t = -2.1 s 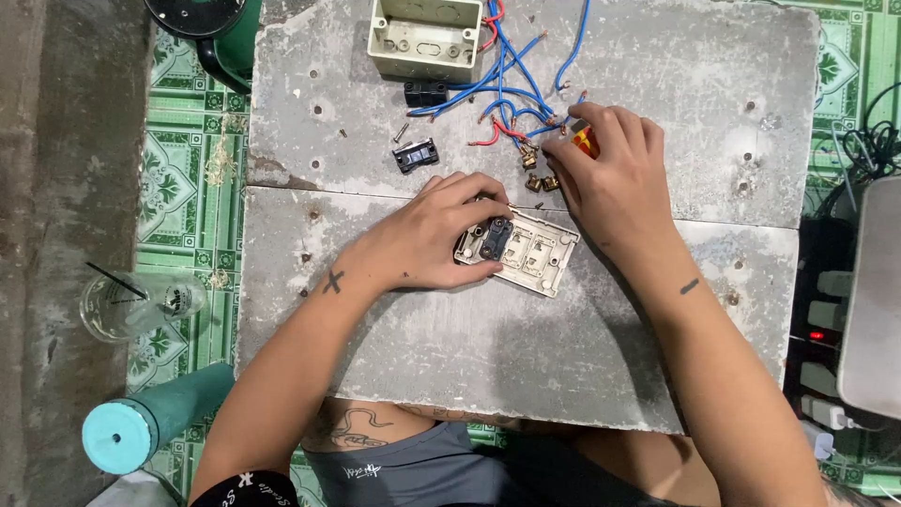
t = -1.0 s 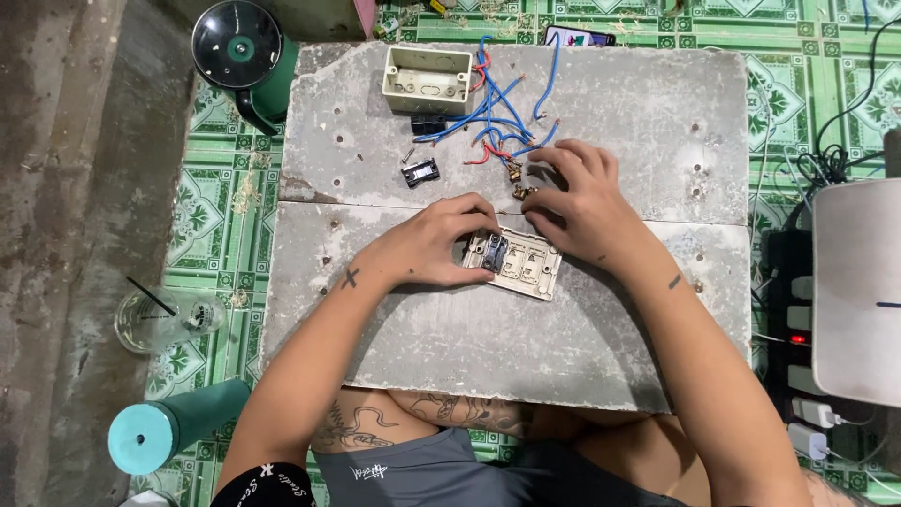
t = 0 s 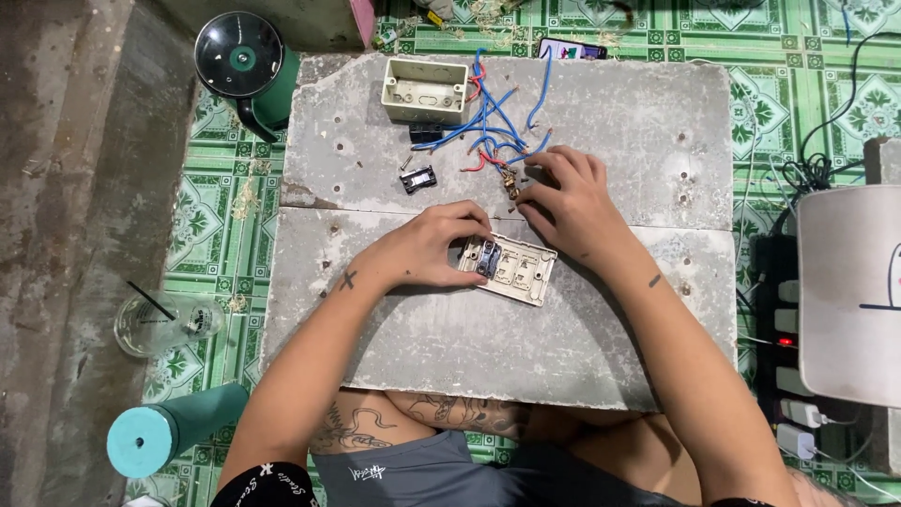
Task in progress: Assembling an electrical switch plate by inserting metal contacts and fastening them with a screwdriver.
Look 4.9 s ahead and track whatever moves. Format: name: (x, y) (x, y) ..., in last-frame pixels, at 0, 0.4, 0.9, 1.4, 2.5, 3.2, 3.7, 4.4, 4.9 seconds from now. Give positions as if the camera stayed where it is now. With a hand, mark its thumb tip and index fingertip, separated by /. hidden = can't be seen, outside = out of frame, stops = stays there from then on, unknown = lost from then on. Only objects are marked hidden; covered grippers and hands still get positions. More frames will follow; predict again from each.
left hand: (482, 286)/(487, 242) (481, 287)/(485, 243) (480, 285)/(484, 243) (480, 285)/(485, 241) (481, 281)/(488, 237) (491, 267)/(492, 224) stops
right hand: (521, 206)/(521, 197) (507, 212)/(508, 210) (513, 166)/(522, 164) (514, 165)/(520, 163) (537, 243)/(544, 240) (523, 258)/(516, 254) (518, 259)/(514, 256) (511, 267)/(507, 263) (513, 268)/(510, 264)

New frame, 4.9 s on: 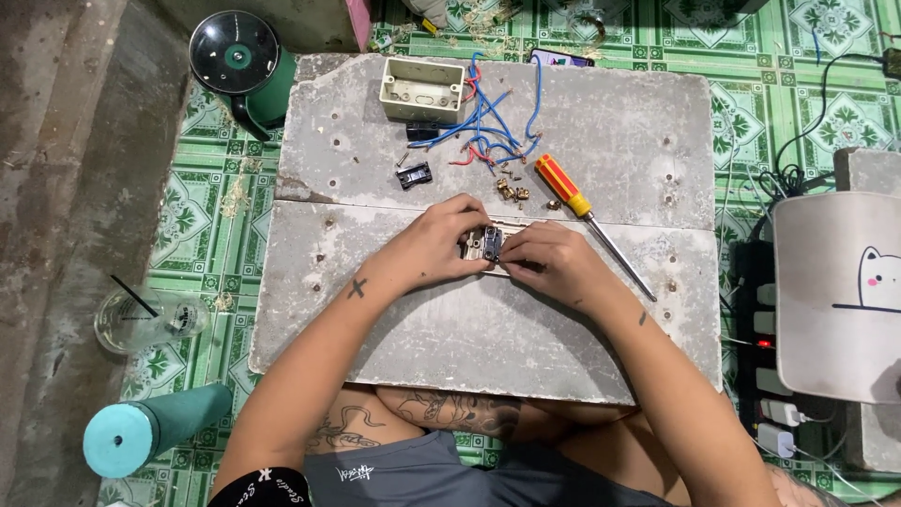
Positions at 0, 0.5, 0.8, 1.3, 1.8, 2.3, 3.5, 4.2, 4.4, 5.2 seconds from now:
red and yellow screwdriver: (586, 213) (586, 213) (586, 213) (586, 213) (586, 213) (582, 209) (583, 174) (606, 177) (603, 186) (597, 190)
left hand: (481, 267)/(486, 227) (480, 266)/(487, 228) (480, 265)/(487, 227) (481, 266)/(486, 228) (482, 266)/(486, 226) (486, 272)/(488, 224) (523, 187)/(541, 207) (499, 206)/(510, 200) (510, 215)/(513, 204) (488, 269)/(509, 231)
right hand: (508, 266)/(505, 262) (503, 266)/(502, 262) (503, 265)/(502, 258) (503, 265)/(502, 263) (505, 269)/(503, 262) (567, 205)/(572, 174) (593, 167)/(618, 139) (637, 155)/(644, 132) (634, 162)/(647, 126) (626, 168)/(650, 122)

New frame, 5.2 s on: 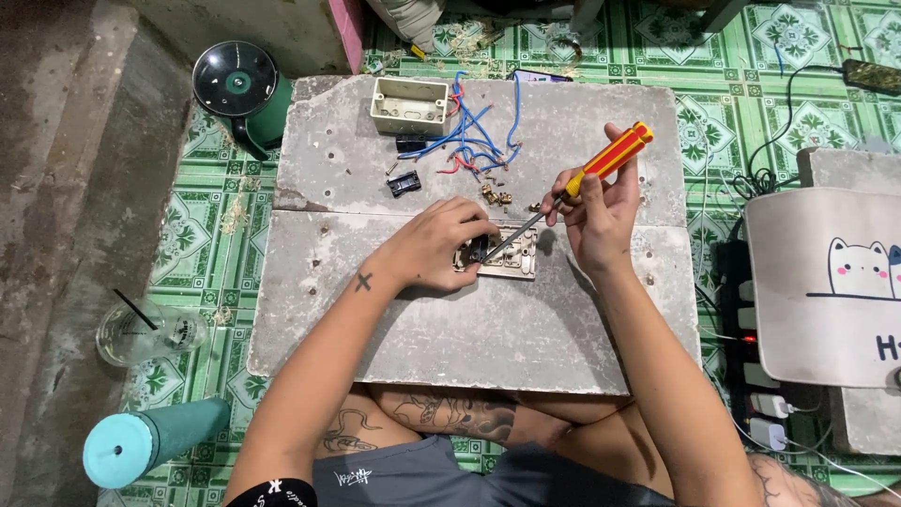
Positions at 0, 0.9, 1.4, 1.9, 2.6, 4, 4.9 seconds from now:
red and yellow screwdriver: (569, 192) (501, 217) (480, 224) (465, 220) (486, 213) (476, 220) (483, 217)
left hand: (473, 271)/(491, 235) (474, 271)/(487, 241) (476, 275)/(477, 248) (473, 273)/(484, 243) (470, 269)/(480, 241) stops
right hand: (594, 170)/(614, 128) (488, 226)/(502, 158) (472, 234)/(465, 175) (461, 224)/(424, 186) (482, 212)/(450, 156) (477, 222)/(440, 169) (488, 231)/(446, 184)

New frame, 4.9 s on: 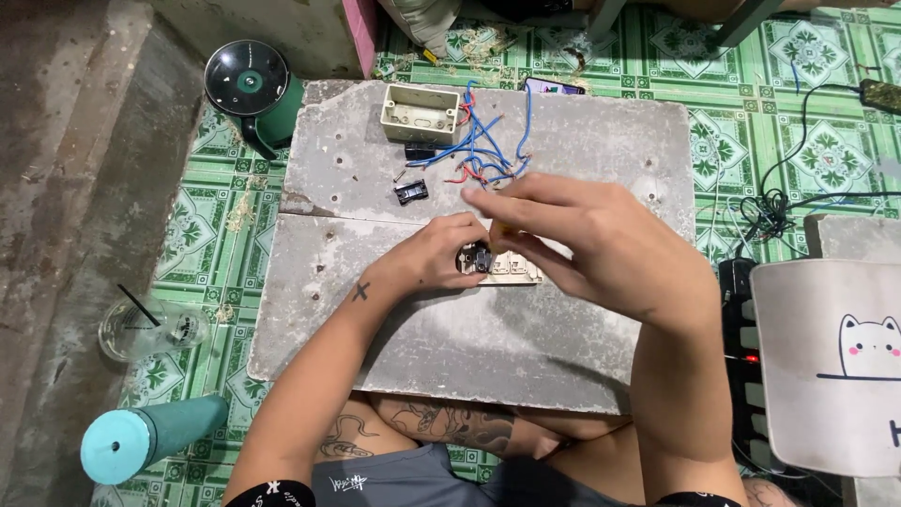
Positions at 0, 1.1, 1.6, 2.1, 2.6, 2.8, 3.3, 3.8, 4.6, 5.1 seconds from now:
left hand: (478, 277)/(484, 250) (482, 278)/(494, 240) (483, 276)/(486, 248) (480, 277)/(490, 251) (480, 277)/(487, 246) (480, 276)/(487, 247) (479, 275)/(488, 248) (477, 277)/(492, 244) (492, 268)/(506, 261) (487, 274)/(500, 261)
right hand: (504, 244)/(465, 196) (495, 251)/(451, 197) (483, 238)/(463, 190) (525, 239)/(463, 182) (497, 241)/(467, 209) (495, 235)/(460, 198) (496, 227)/(458, 188) (495, 226)/(462, 188) (511, 225)/(463, 176) (497, 247)/(452, 198)

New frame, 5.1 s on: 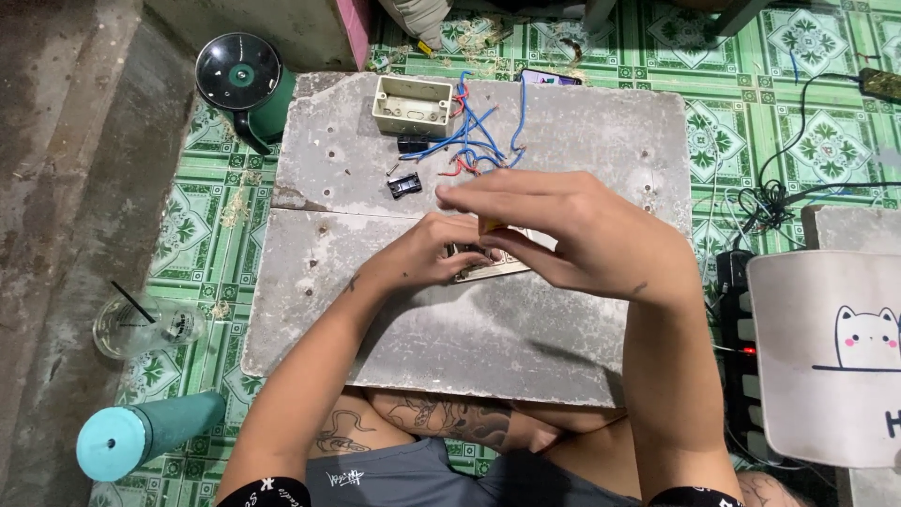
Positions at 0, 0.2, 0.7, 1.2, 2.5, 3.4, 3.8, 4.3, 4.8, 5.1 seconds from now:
left hand: (485, 269)/(497, 256) (488, 270)/(499, 252) (484, 269)/(499, 258) (486, 271)/(501, 257) (486, 266)/(508, 252) (474, 271)/(494, 240) (475, 273)/(493, 243) (473, 271)/(487, 236) (489, 258)/(479, 254) (502, 263)/(498, 244)
right hand: (493, 242)/(446, 193) (486, 233)/(454, 186) (493, 235)/(454, 173) (479, 233)/(449, 192) (494, 237)/(462, 170) (472, 234)/(451, 183) (493, 247)/(435, 203) (485, 236)/(445, 207) (482, 242)/(445, 213) (480, 227)/(449, 196)

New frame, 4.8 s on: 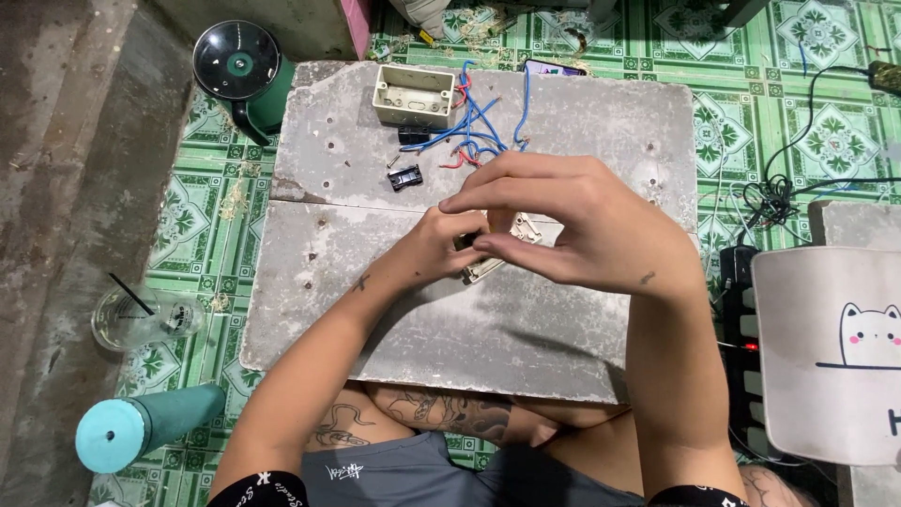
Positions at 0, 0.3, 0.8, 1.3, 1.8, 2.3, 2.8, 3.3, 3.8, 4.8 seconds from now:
red and yellow screwdriver: (500, 221) (503, 210) (515, 210) (514, 208) (505, 205) (503, 206) (505, 203) (507, 202) (514, 211) (503, 206)
left hand: (494, 254)/(483, 250) (508, 259)/(504, 240) (504, 259)/(509, 237) (507, 255)/(506, 238) (503, 258)/(510, 240) (507, 261)/(501, 237) (502, 259)/(506, 250) (502, 265)/(500, 242) (502, 267)/(499, 252) (497, 265)/(504, 238)
right hand: (490, 239)/(453, 209) (488, 224)/(457, 191) (488, 219)/(454, 189) (486, 218)/(451, 182) (481, 217)/(447, 172) (477, 217)/(442, 169) (480, 213)/(442, 167) (475, 217)/(441, 168) (476, 211)/(441, 173) (477, 219)/(445, 183)

